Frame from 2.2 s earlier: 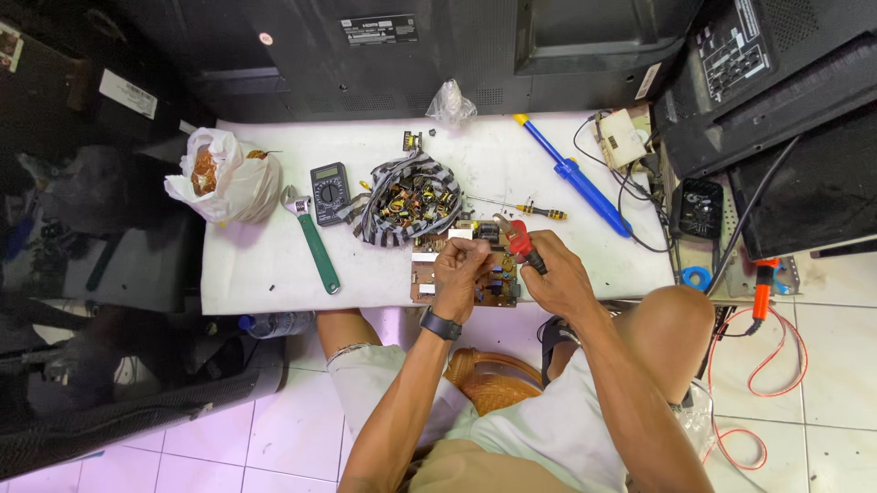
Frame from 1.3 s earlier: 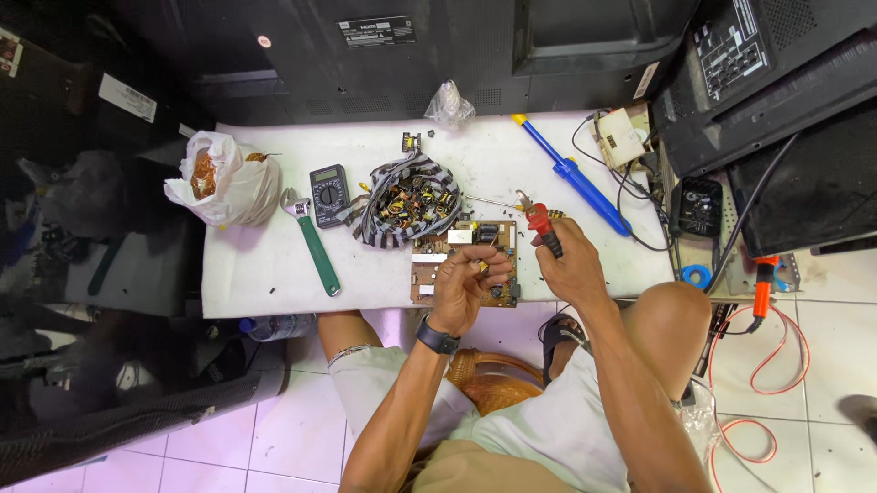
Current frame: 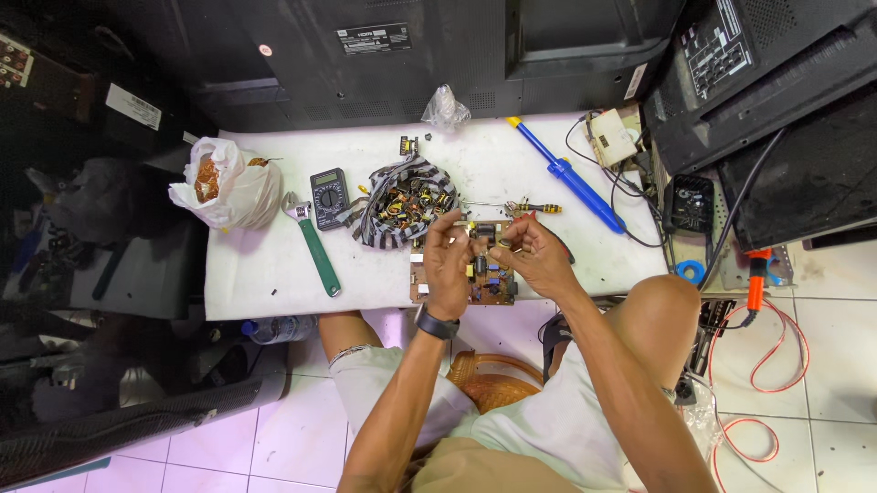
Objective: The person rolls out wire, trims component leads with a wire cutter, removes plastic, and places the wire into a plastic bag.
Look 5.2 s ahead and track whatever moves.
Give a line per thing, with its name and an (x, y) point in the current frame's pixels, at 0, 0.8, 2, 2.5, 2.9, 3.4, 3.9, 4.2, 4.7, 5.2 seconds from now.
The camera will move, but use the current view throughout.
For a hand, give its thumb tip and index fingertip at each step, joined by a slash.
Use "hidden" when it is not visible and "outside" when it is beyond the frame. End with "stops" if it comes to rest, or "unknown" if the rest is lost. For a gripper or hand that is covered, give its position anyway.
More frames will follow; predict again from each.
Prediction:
small yellow transformer coil: (473, 227) (506, 257) (496, 256) (498, 258) (476, 249) (501, 269) (503, 253) (496, 248) (495, 253) (498, 257)
left hand: (463, 236)/(460, 212) (490, 237)/(469, 268) (474, 229)/(457, 262) (466, 218)/(448, 249) (462, 223)/(460, 247) (429, 212)/(430, 248) (430, 226)/(434, 245) (427, 235)/(406, 211) (486, 245)/(489, 231) (490, 248)/(482, 267)
right hand: (493, 251)/(507, 233) (510, 256)/(501, 249) (498, 261)/(500, 252) (504, 253)/(497, 253) (484, 254)/(487, 259) (499, 260)/(490, 258) (487, 261)/(490, 245) (486, 257)/(492, 229) (495, 264)/(504, 243) (496, 270)/(496, 259)

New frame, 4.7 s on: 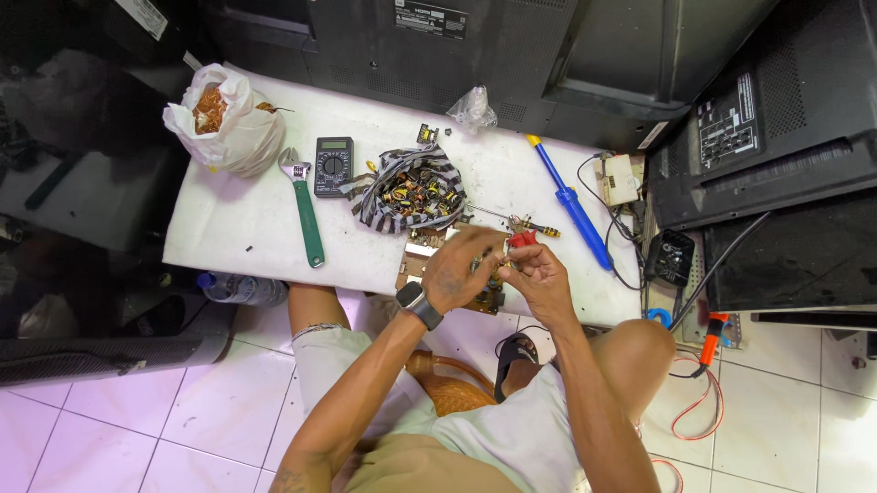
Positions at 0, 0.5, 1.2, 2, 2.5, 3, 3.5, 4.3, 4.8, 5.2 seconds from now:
left hand: (503, 251)/(509, 238) (508, 254)/(493, 271) (492, 235)/(467, 260) (497, 236)/(468, 259) (480, 226)/(458, 255) (486, 230)/(458, 255) (492, 247)/(480, 202) (493, 266)/(479, 268) (492, 258)/(472, 267) (491, 254)/(470, 262)
right hand: (499, 271)/(512, 252) (499, 277)/(499, 266) (516, 271)/(515, 264) (510, 273)/(498, 257) (505, 265)/(497, 255) (518, 261)/(517, 263) (502, 264)/(515, 246) (508, 275)/(505, 262) (501, 271)/(501, 257) (506, 261)/(496, 257)

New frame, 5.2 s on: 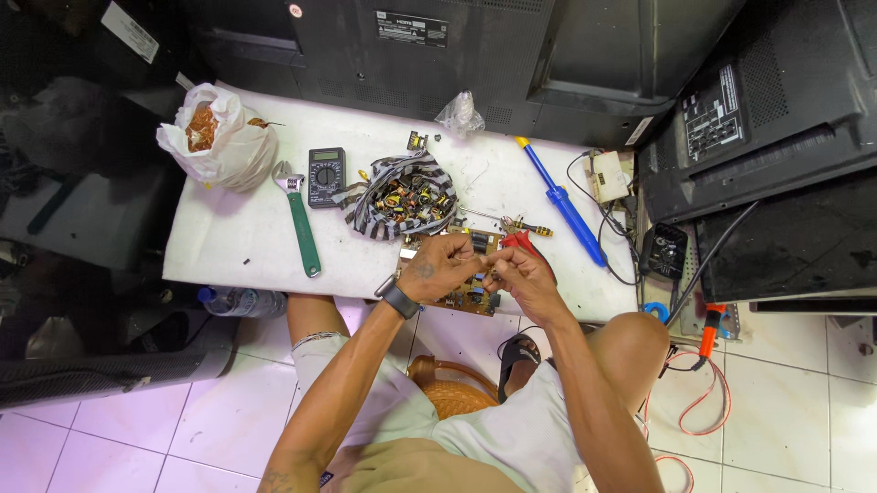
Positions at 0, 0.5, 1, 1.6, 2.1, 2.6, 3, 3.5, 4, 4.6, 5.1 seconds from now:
small yellow transformer coil: (491, 268) (489, 268) (501, 270) (495, 271) (525, 249) (534, 239) (506, 259) (498, 259) (493, 255) (493, 276) (490, 256)
left hand: (480, 256)/(460, 264) (476, 252)/(454, 265) (466, 237)/(445, 251) (452, 234)/(431, 246) (373, 185)/(370, 173) (392, 222)/(342, 174) (493, 255)/(486, 253) (497, 236)/(462, 261) (484, 229)/(457, 260) (459, 213)/(437, 241) (488, 224)/(457, 251)
right hand: (496, 263)/(486, 259) (490, 272)/(489, 261) (507, 269)/(498, 262) (494, 272)/(487, 262) (527, 244)/(529, 237) (536, 235)/(543, 230) (489, 261)/(501, 237) (490, 269)/(497, 257) (495, 256)/(490, 251) (491, 277)/(492, 267) (487, 262)/(484, 266)

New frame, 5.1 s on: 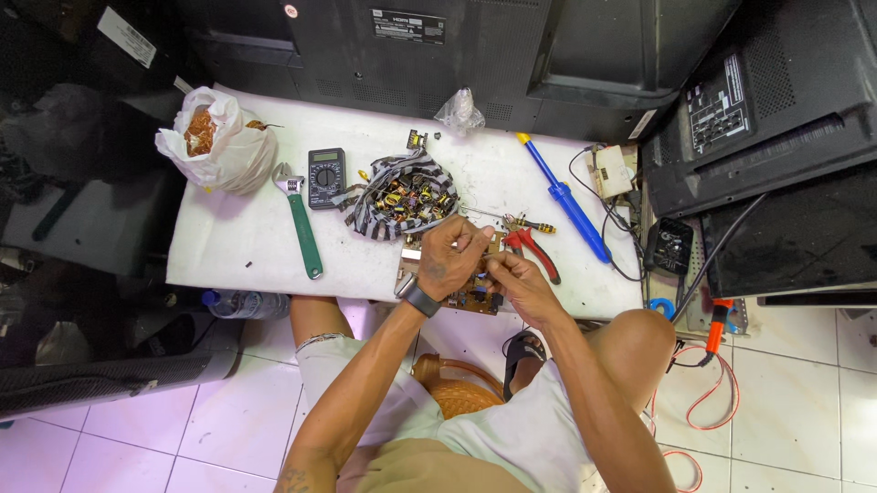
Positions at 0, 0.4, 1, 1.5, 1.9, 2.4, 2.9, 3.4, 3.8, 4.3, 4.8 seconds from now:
small yellow transformer coil: (492, 256) (487, 260) (502, 263) (496, 263) (506, 257) (505, 253) (484, 260) (425, 264) (397, 269) (479, 247) (510, 244)
left hand: (488, 224)/(458, 252) (483, 218)/(474, 247) (457, 200)/(447, 234) (452, 199)/(450, 236) (484, 224)/(467, 240) (491, 257)/(498, 253) (478, 267)/(482, 268) (419, 274)/(421, 270) (384, 285)/(361, 308) (471, 251)/(473, 245) (489, 216)/(467, 251)
right hand: (489, 262)/(485, 265) (488, 263)/(484, 258) (505, 266)/(496, 253) (497, 267)/(497, 252) (508, 266)/(508, 236) (495, 254)/(503, 236) (486, 260)/(490, 251) (433, 257)/(437, 250) (405, 257)/(406, 250) (491, 246)/(484, 240) (519, 237)/(498, 238)

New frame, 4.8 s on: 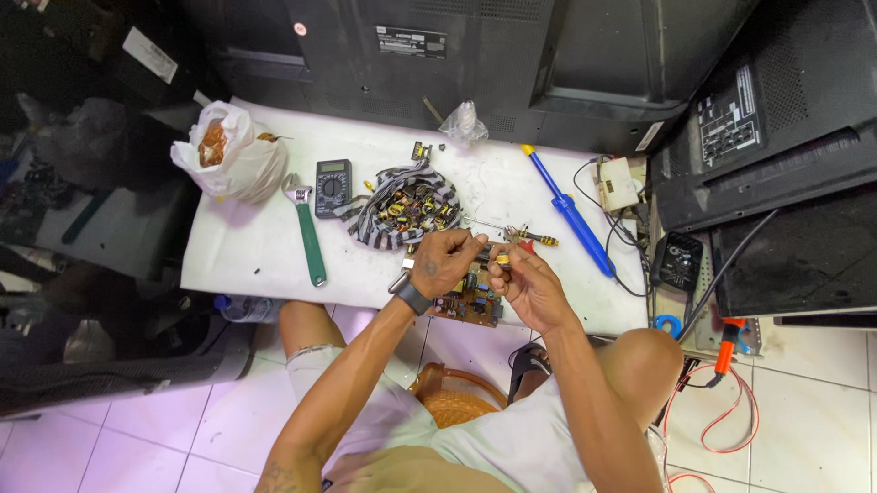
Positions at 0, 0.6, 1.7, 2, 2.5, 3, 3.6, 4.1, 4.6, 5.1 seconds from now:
small yellow transformer coil: (503, 257) (504, 262) (507, 256) (508, 255) (510, 257) (505, 277) (495, 256) (495, 261) stops
left hand: (480, 230)/(458, 265) (479, 234)/(453, 265) (495, 259)/(492, 264) (494, 259)/(499, 260) (492, 267)/(504, 249) (478, 233)/(483, 232) (483, 239)/(460, 273) (472, 232)/(448, 251) (473, 222)/(445, 251) (469, 219)/(451, 242)
right hand: (511, 251)/(491, 251) (515, 256)/(498, 256) (519, 251)/(504, 240) (512, 260)/(508, 240) (512, 264)/(517, 249) (493, 278)/(498, 263) (497, 263)/(497, 257) (505, 263)/(491, 255) (481, 268)/(483, 256) (493, 268)/(487, 257)

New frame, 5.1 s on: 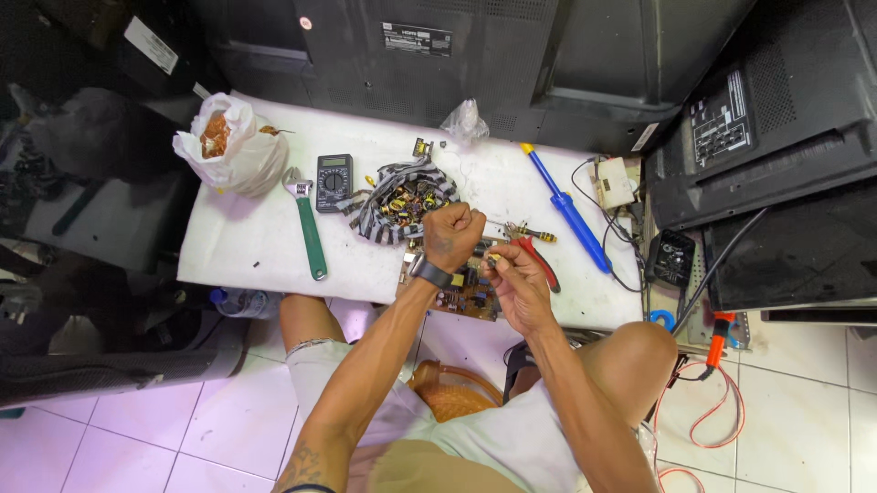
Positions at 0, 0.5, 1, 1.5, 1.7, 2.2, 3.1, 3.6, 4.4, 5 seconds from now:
left hand: (476, 212)/(458, 234) (483, 227)/(475, 202) (488, 250)/(490, 241) (491, 252)/(494, 240) (490, 251)/(498, 241) (487, 242)/(492, 236) (492, 256)/(492, 260) (500, 249)/(498, 246) (496, 248)/(499, 248) (493, 250)/(494, 253)
right hand: (499, 260)/(493, 250) (502, 256)/(498, 241) (504, 259)/(503, 237) (500, 267)/(509, 242) (504, 263)/(506, 241) (508, 257)/(501, 242) (500, 263)/(515, 248) stops

